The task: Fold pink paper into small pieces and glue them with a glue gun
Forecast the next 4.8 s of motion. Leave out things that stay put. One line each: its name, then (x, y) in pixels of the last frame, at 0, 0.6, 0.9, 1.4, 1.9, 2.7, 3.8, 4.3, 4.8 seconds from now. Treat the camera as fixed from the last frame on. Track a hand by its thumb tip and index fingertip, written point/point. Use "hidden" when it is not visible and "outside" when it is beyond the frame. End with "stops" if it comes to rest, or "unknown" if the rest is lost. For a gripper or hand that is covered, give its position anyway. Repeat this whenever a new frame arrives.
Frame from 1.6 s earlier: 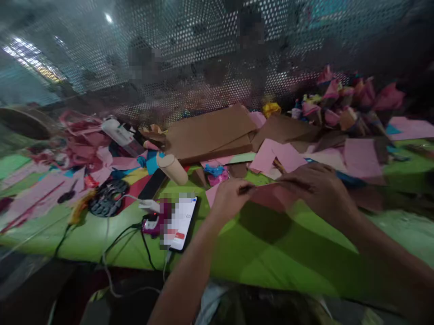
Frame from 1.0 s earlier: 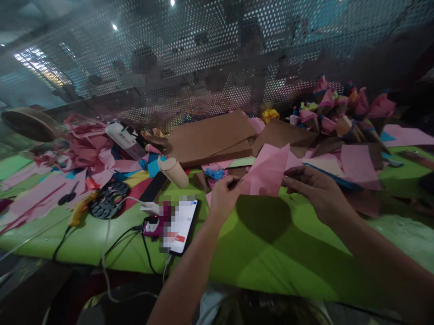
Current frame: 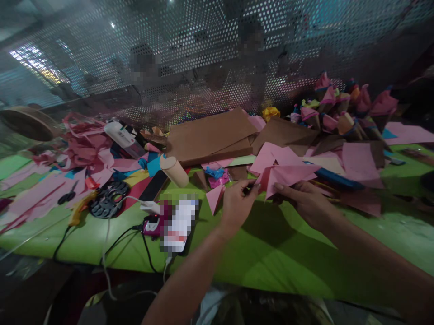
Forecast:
pink paper sheet with creases: (283, 177) (286, 177) (286, 177) (286, 177) (283, 182) (282, 191) stops
left hand: (258, 186)/(261, 182) (263, 189)/(272, 182) (261, 187)/(269, 181) (265, 190)/(272, 182) (256, 188)/(261, 184) (258, 189)/(264, 189) (258, 188)/(262, 188) stops

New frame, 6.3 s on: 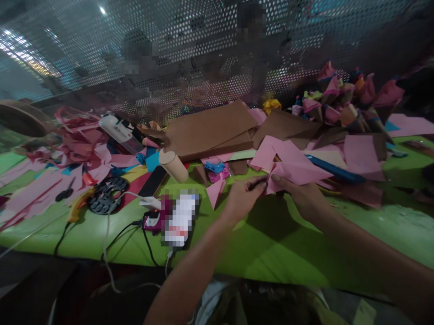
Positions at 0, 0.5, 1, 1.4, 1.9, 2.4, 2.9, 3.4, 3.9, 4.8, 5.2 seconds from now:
pink paper sheet with creases: (290, 176) (291, 174) (287, 174) (276, 170) (280, 177) (288, 179) (289, 188) (268, 169) (262, 187) (277, 190) (281, 184)
left hand: (266, 185)/(274, 177) (270, 187)/(275, 174) (253, 187)/(264, 167) (249, 182)/(255, 167) (246, 186)/(260, 172) (247, 185)/(261, 173) (249, 187)/(267, 181) (242, 180)/(247, 168) (242, 188)/(250, 178) (247, 189)/(260, 182) (246, 187)/(263, 173)
right hand: (267, 175)/(274, 177) (270, 174)/(274, 172) (271, 175)/(283, 181) (281, 172)/(296, 156) (292, 178)/(285, 169) (294, 175)/(288, 168) (294, 170)/(284, 162) (297, 165)/(296, 153) (268, 189)/(260, 188) (276, 182)/(277, 171) (282, 176)/(280, 172)

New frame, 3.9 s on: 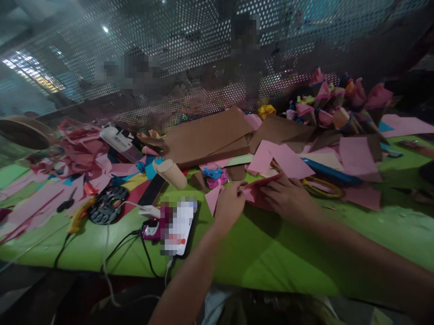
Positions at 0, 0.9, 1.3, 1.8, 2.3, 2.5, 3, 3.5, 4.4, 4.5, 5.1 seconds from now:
pink paper sheet with creases: (261, 192) (276, 195) (279, 189) (272, 170) (288, 178) (288, 176) (279, 187) (280, 189) (277, 192) (277, 192) (278, 181)
left hand: (241, 194)/(249, 183) (246, 194)/(258, 186) (245, 192)/(261, 178) (235, 186)/(244, 166) (257, 193)/(266, 174) (277, 199)/(269, 176) (256, 186)/(262, 184) (256, 186)/(261, 186) (257, 184)/(262, 185) (256, 184)/(261, 185) (258, 182)/(265, 177)
right hand: (267, 193)/(259, 192) (274, 187)/(275, 175) (280, 181)/(278, 176) (282, 178)/(290, 171) (283, 172)/(281, 171) (280, 173)/(281, 172) (267, 188)/(268, 184) (266, 187)/(267, 182) stops

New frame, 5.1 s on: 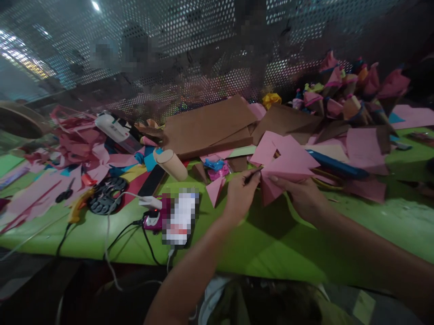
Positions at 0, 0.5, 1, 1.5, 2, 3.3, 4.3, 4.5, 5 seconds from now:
pink paper sheet with creases: (281, 172) (281, 172) (281, 172) (278, 166) (274, 188) (278, 185) stops
left hand: (260, 174)/(267, 169) (262, 173)/(268, 170) (262, 175)/(266, 170) (254, 172)/(258, 169) (259, 181)/(265, 166) (261, 183)/(260, 183) (249, 176)/(252, 176) (249, 177)/(252, 175) (255, 178)/(255, 179)
right hand: (269, 177)/(267, 171) (268, 176)/(269, 169) (267, 174)/(267, 169) (269, 175)/(270, 177) (270, 179)/(266, 165) (276, 172)/(278, 176) (282, 168)/(283, 174) stops

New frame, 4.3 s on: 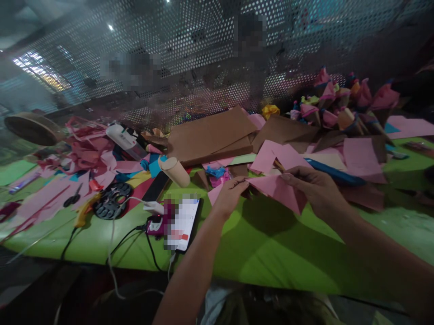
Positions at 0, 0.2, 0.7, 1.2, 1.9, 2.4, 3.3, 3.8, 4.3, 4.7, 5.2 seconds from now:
pink paper sheet with creases: (280, 190) (280, 190) (280, 191) (278, 197) (276, 197) (270, 193) (269, 183) (266, 182) (271, 184) (274, 188) (275, 201)
left hand: (250, 183)/(253, 183) (250, 184)/(253, 182) (255, 185)/(256, 186) (261, 190)/(263, 193) (260, 190)/(261, 198) (258, 184)/(262, 189) (254, 177)/(259, 181) (253, 178)/(257, 172) (261, 184)/(267, 173) (256, 185)/(268, 178) (260, 188)/(268, 184)
right hand: (280, 176)/(283, 181) (280, 175)/(283, 181) (278, 177)/(281, 183) (271, 183)/(275, 188) (269, 184)/(269, 187) (273, 182)/(272, 179) (271, 183)/(268, 171) (270, 184)/(266, 177) (273, 181)/(272, 183) (279, 178)/(269, 180) (276, 187)/(274, 189)

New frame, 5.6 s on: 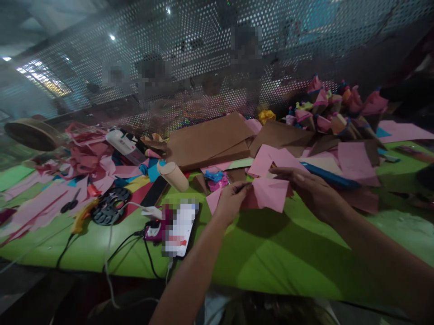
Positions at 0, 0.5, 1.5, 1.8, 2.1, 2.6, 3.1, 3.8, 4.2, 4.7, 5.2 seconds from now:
pink paper sheet with creases: (267, 194) (274, 198) (277, 200) (274, 201) (265, 197) (263, 193) (262, 193) (257, 191) (254, 192) (260, 193) (264, 197)
left hand: (254, 186)/(257, 186) (264, 190)/(264, 193) (267, 192)/(269, 198) (265, 189)/(269, 195) (256, 187)/(262, 188) (251, 188)/(260, 182) (259, 187)/(264, 181) (247, 177)/(245, 181) (248, 179)/(244, 181) (252, 184)/(256, 182) (261, 190)/(269, 186)
right hand: (285, 177)/(272, 174) (276, 190)/(277, 186) (274, 188)/(273, 188) (274, 186)/(268, 187) (276, 189)/(261, 187) (266, 200)/(255, 183) (270, 193)/(256, 188) (275, 183)/(273, 179) (274, 182)/(272, 180) (271, 188)/(266, 184) (266, 190)/(263, 189)

